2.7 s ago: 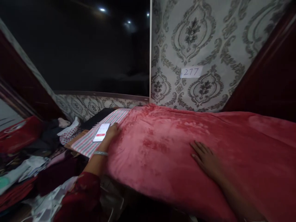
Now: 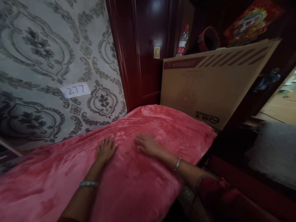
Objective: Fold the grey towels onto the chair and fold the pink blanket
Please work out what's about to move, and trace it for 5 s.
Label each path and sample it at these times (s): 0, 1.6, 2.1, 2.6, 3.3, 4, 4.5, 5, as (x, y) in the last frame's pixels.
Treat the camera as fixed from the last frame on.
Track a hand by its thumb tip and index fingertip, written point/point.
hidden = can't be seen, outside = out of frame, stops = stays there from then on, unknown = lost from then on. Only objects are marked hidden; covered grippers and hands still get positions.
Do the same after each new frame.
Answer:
pink fleece blanket: (123, 157) (132, 149) (131, 149) (130, 149) (132, 149) (137, 160) (135, 164) (129, 170)
left hand: (115, 145)/(112, 139) (116, 148)/(113, 141) (116, 149)/(113, 142) (116, 149)/(113, 143) (118, 149)/(113, 142) (122, 148)/(113, 142) (40, 201)/(32, 195) outside
right hand: (138, 149)/(135, 142) (169, 111)/(168, 113) (165, 111)/(167, 112) (167, 101)/(167, 100) (157, 117)/(157, 113) (146, 129)/(145, 124) (140, 145)/(137, 139) (157, 186)/(148, 174)

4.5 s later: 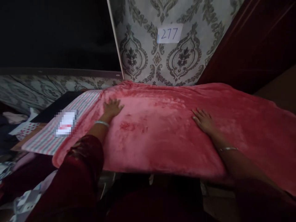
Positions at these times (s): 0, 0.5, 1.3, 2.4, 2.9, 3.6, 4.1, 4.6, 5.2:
pink fleece blanket: (178, 126) (175, 126) (167, 121) (179, 130) (173, 128) (172, 128) (172, 126) (170, 126) (167, 123)
left hand: (124, 105)/(120, 100) (122, 124)/(121, 115) (134, 142)/(136, 130) (120, 132)/(119, 122) (100, 118)/(95, 115) (118, 109)/(119, 109) (121, 112)/(121, 112) (119, 106)/(118, 109) (115, 103)/(116, 105)
right hand: (193, 116)/(192, 110) (194, 153)/(190, 140) (212, 157)/(209, 146) unknown

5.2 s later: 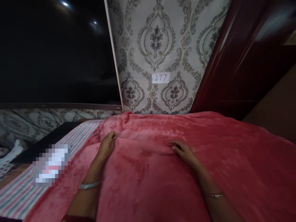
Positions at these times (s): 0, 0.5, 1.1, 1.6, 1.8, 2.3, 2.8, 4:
pink fleece blanket: (171, 157) (171, 156) (171, 157) (175, 158) (176, 158) (176, 160) (177, 159) (175, 157)
left hand: (115, 136)/(116, 138) (120, 144)/(117, 146) (110, 144)/(104, 147) (99, 141)/(99, 143) (92, 143)/(90, 144) (77, 140)/(80, 136) (81, 137)/(83, 140) (111, 138)/(110, 144)
right hand: (171, 147)/(169, 144) (174, 149)/(177, 150) (179, 150)/(181, 152) (177, 153)/(181, 156) (177, 153)/(181, 156) (177, 153)/(180, 154) (177, 153)/(181, 154) (176, 148)/(179, 150)

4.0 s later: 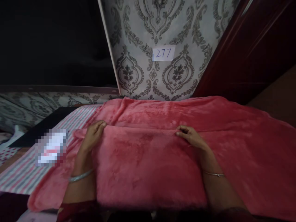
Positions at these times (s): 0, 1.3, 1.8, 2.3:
pink fleece blanket: (173, 142) (168, 130) (168, 131) (176, 142)
right hand: (175, 133)/(178, 135) (216, 133)/(212, 129) (242, 130)/(230, 126) (259, 135)/(248, 134)

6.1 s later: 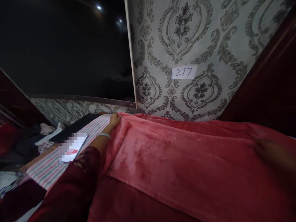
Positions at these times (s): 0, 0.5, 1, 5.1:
pink fleece blanket: (194, 160) (194, 166) (195, 173) (201, 182)

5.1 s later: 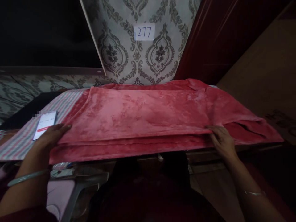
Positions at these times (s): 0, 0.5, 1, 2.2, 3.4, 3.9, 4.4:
pink fleece blanket: (160, 117) (156, 117) (151, 115) (119, 121) (155, 116) (153, 117) (152, 109)
right hand: (211, 133)/(205, 129) (210, 135)/(207, 127) (128, 102)/(125, 99) (90, 99)/(91, 100) (160, 128)/(155, 125) (158, 138)/(153, 138) (160, 135)/(153, 133)

